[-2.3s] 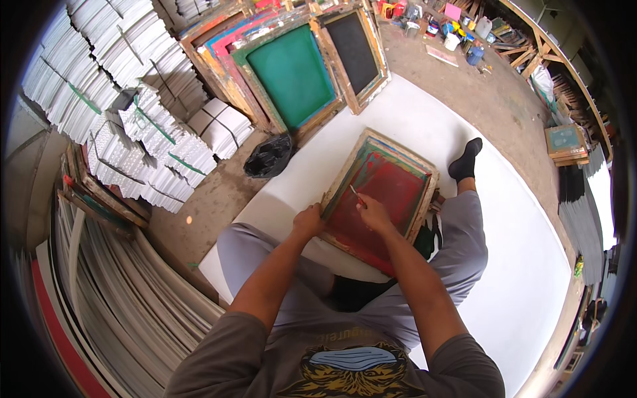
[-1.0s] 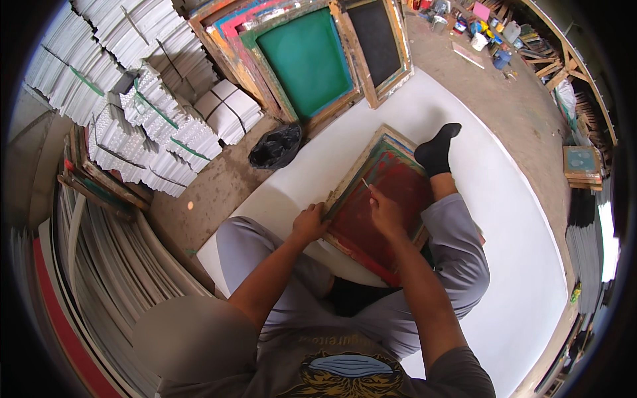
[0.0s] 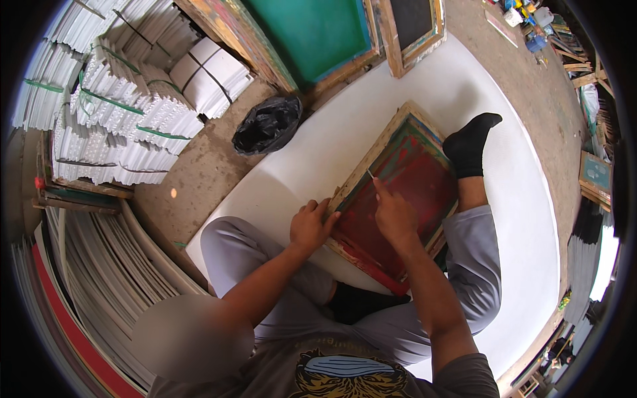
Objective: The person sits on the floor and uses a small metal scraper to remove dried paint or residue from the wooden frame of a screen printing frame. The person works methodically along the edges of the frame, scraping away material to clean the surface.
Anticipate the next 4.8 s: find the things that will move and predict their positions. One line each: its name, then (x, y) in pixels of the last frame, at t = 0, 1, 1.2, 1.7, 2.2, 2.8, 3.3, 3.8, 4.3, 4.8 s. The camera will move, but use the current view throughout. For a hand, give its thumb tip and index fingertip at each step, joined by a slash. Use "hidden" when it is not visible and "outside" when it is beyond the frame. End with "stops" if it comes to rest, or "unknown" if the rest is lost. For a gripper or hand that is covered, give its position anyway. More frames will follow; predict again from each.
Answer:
right hand: (381, 201)/(378, 181) (375, 195)/(375, 175) (380, 197)/(375, 177) (388, 188)/(377, 179) (382, 191)/(377, 174) (388, 173)/(376, 170) (380, 197)/(376, 180) (379, 199)/(376, 180) (374, 200)/(375, 179) (375, 195)/(373, 179)

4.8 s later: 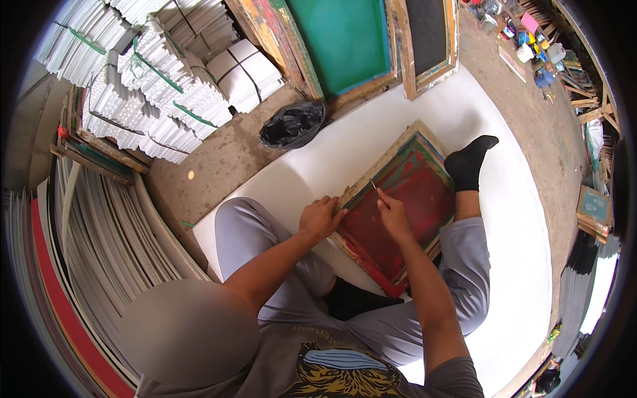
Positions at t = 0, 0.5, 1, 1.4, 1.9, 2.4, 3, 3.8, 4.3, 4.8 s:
small screwdriver-like scraper with red and black handle: (379, 194) (382, 197) (375, 198) (373, 196) (372, 196) (374, 198) (372, 197) (376, 197) (376, 200) (367, 202)
right hand: (379, 201)/(379, 187) (386, 196)/(379, 191) (376, 210)/(374, 194) (376, 209)/(374, 192) (376, 213)/(375, 194) (374, 209)/(372, 193) (372, 209)/(369, 193) (377, 201)/(374, 186) (375, 208)/(375, 194) (370, 216)/(369, 201)

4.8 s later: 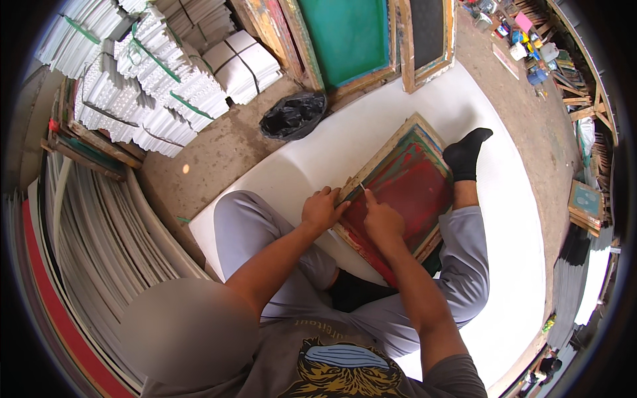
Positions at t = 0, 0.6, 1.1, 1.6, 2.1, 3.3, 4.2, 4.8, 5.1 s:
small screwdriver-like scraper with red and black handle: (367, 193) (366, 193) (366, 194) (369, 196) (368, 201) (361, 197) (362, 204) (356, 205) (356, 205)
left hand: (347, 203)/(338, 189) (347, 201)/(337, 189) (348, 202)/(338, 190) (349, 203)/(339, 190) (348, 203)/(338, 190) (341, 207)/(336, 194) (343, 208)/(337, 194) (342, 218)/(322, 214) (340, 221)/(322, 213)
right hand: (371, 207)/(369, 192) (366, 204)/(367, 190) (364, 203)/(368, 187) (369, 197)/(367, 184) (371, 204)/(367, 192) (360, 213)/(361, 198) (364, 203)/(360, 194) (358, 218)/(359, 203) (356, 219)/(359, 202)

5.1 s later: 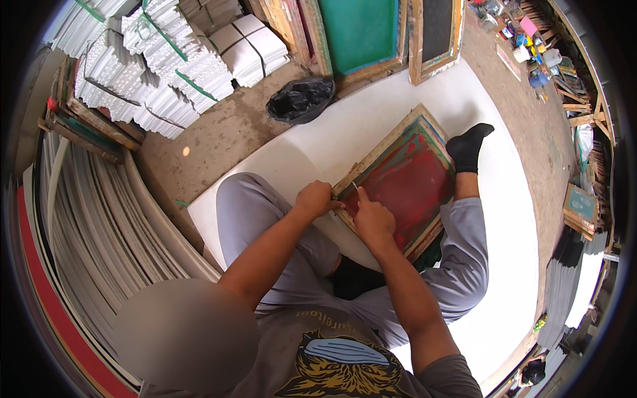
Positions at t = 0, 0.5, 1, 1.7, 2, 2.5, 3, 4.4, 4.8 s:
small screwdriver-like scraper with red and black handle: (359, 192) (359, 192) (359, 191) (357, 192) (363, 201) (359, 192) (360, 192) (353, 201) (355, 205)
right hand: (360, 205)/(362, 189) (362, 206)/(363, 190) (360, 205)/(362, 187) (357, 204)/(358, 189) (366, 198)/(358, 191) (361, 198)/(360, 184) (362, 198)/(360, 185) (353, 205)/(352, 189) (359, 203)/(351, 196)

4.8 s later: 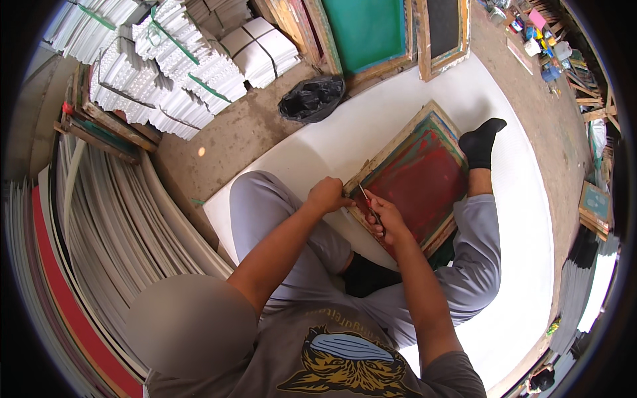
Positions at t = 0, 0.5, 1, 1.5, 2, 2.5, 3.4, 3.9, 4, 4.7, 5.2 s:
small screwdriver-like scraper with red and black handle: (368, 202) (358, 200) (357, 200) (358, 201) (358, 200) (364, 208) (412, 210) (411, 217) (414, 219) (435, 220) (435, 220)
dark metal pliers: hidden hidden hidden hidden hidden hidden hidden (463, 237) (463, 237) (458, 232) (471, 215)
left hand: (353, 205)/(337, 196) (350, 208)/(335, 197) (351, 207)/(338, 196) (347, 205)/(340, 192) (346, 203)/(339, 193) (349, 205)/(337, 195) (395, 222)/(399, 206) (403, 231)/(411, 219) (411, 234)/(416, 224) (414, 232)/(418, 219) (356, 194)/(349, 177)
right hand: (372, 200)/(364, 193) (362, 215)/(361, 199) (363, 219)/(362, 198) (361, 215)/(359, 197) (361, 209)/(360, 195) (367, 205)/(359, 198) (404, 214)/(410, 211) (412, 217)/(416, 213) (425, 216)/(430, 214) (449, 232)/(457, 237) (466, 201)/(464, 203)

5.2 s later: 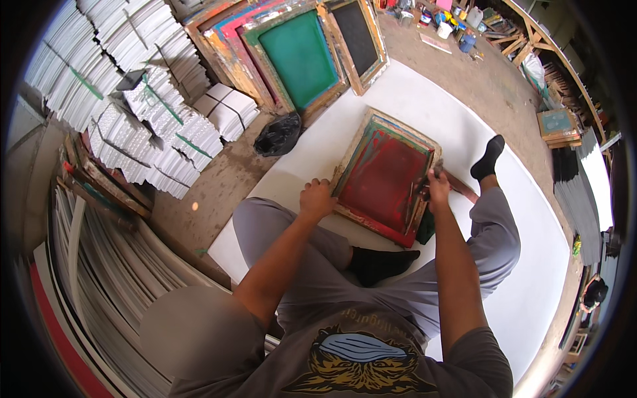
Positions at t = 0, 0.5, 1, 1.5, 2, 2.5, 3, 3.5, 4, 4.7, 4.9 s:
dark metal pliers: (437, 176) (365, 203) (346, 204) (344, 203) (341, 202) (346, 203) (346, 196) (345, 194) (342, 196) (330, 178) (329, 180)
left hand: (337, 200)/(326, 189) (328, 213)/(318, 208) (324, 218)/(315, 214) (323, 219)/(314, 214) (327, 221)/(318, 216) (327, 222)/(319, 217) (328, 213)/(319, 209) (331, 210)/(323, 205) (331, 210)/(323, 204) (310, 176)/(316, 182) (305, 175)/(316, 177)
right hand: (428, 169)/(428, 173) (356, 201)/(361, 203) (341, 210)/(346, 211) (340, 207)/(341, 211) (343, 213)/(348, 208) (343, 212)/(348, 214) (347, 207)/(350, 209) (348, 206)/(352, 207) (350, 201)/(354, 201) (328, 187)/(334, 190) (327, 187)/(334, 190)

